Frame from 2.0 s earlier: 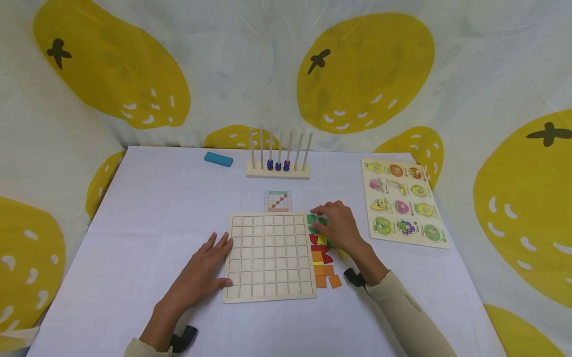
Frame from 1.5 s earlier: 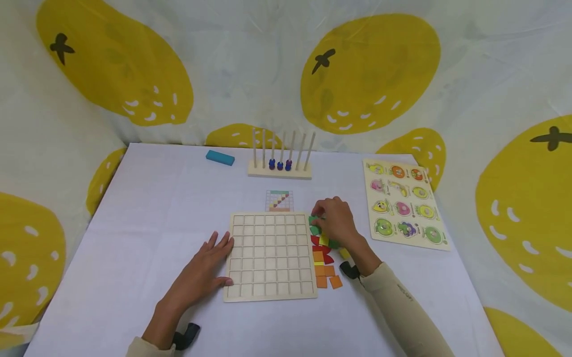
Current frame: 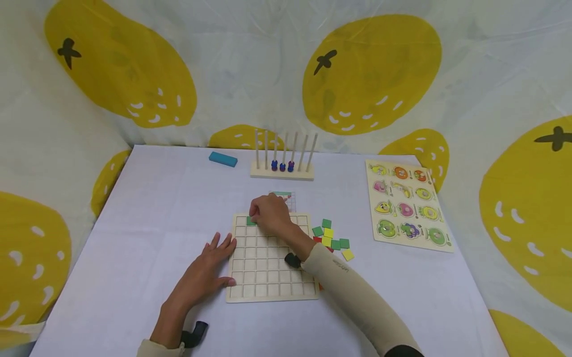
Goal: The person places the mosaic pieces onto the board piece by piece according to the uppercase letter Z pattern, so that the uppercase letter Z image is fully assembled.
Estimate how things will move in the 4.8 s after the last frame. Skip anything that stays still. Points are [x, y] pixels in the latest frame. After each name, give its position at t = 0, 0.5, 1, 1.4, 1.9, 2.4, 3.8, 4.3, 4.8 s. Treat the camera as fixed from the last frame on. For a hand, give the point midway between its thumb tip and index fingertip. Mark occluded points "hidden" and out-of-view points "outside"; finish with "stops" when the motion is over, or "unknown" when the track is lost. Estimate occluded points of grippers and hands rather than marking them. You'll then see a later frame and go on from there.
green square tile: [317, 231] [317, 231] [317, 231] [318, 232] [294, 222] [264, 220] stops
green square tile: [326, 223] [326, 223] [326, 223] [326, 223] [326, 223] [326, 223] [326, 223] [320, 221] [285, 217]
right hand: [257, 219] [272, 217] [318, 228] [324, 233] [302, 222] [271, 219] [335, 220] [327, 219] [293, 217]

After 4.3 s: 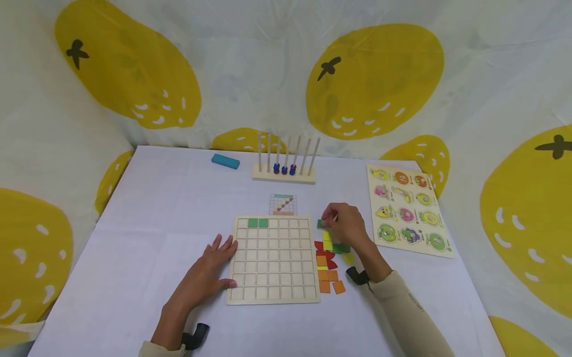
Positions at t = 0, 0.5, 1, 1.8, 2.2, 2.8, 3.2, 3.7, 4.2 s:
green square tile: [321, 224] [287, 219] [273, 223] stops
green square tile: [337, 248] [337, 248] [337, 248] [337, 248] [337, 248] [339, 244] [324, 227] [293, 221] [284, 223]
right hand: [328, 222] [294, 219] [280, 221] [315, 220] [340, 238] [345, 244] [332, 228] [300, 221] [291, 223]

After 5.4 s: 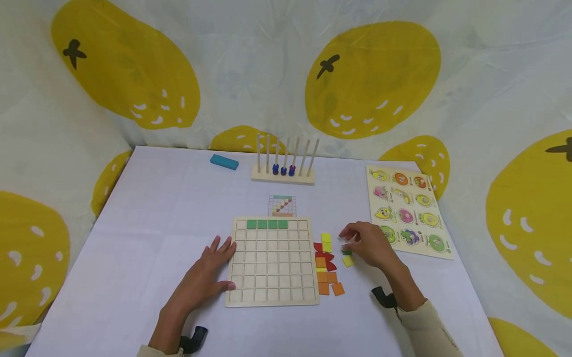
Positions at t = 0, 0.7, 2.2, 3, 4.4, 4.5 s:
green square tile: [346, 251] [337, 246] [292, 224] stops
red quarter-circle tile: [317, 247] [317, 247] [317, 247] [318, 247] [293, 236] [293, 236]
right hand: [347, 244] [346, 244] [303, 226] [324, 250] [296, 234] [298, 232]

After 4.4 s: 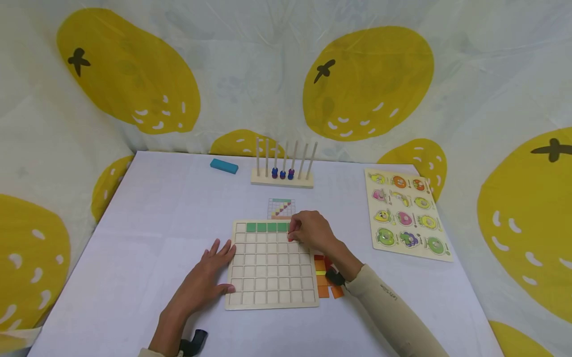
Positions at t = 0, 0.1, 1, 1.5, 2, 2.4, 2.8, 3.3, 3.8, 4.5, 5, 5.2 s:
yellow square tile: hidden hidden [329, 238] [316, 229] [289, 232] [281, 237] stops
red quarter-circle tile: [318, 258] [318, 258] [318, 258] [318, 258] [318, 258] [318, 258] [318, 258] [318, 258] [318, 258] [318, 245] [314, 238] [303, 240]
right hand: [295, 236] [297, 234] [337, 239] [326, 228] [298, 231] [289, 236] [289, 237] [292, 237] [317, 246] [322, 243] [321, 240] [311, 241]

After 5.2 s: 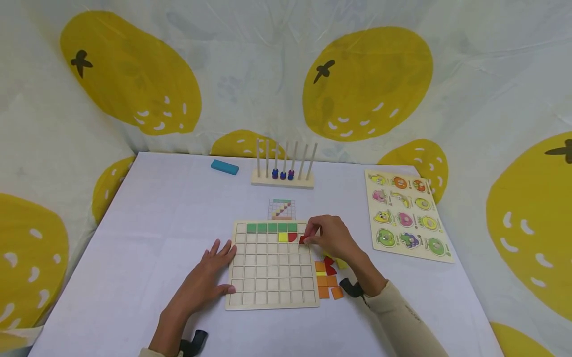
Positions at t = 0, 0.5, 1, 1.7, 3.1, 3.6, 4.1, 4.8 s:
red quarter-circle tile: [303, 240] [282, 246] stops
yellow square tile: [329, 253] [329, 253] [329, 253] [329, 253] [285, 241] [272, 247] stops
right hand: [310, 241] [290, 245] [288, 247] [327, 245] [294, 242] [279, 246] [285, 243] [329, 251]

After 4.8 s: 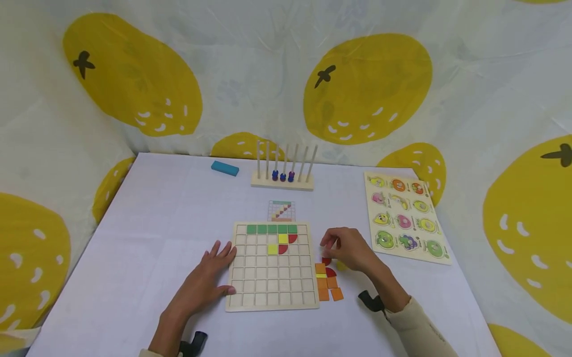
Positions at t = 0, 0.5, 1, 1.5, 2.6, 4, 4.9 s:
red quarter-circle tile: [326, 261] [325, 256] [325, 253] [317, 250] [272, 261] stops
right hand: [329, 252] [333, 257] [329, 255] [323, 249] [277, 260] [333, 265] [340, 264]

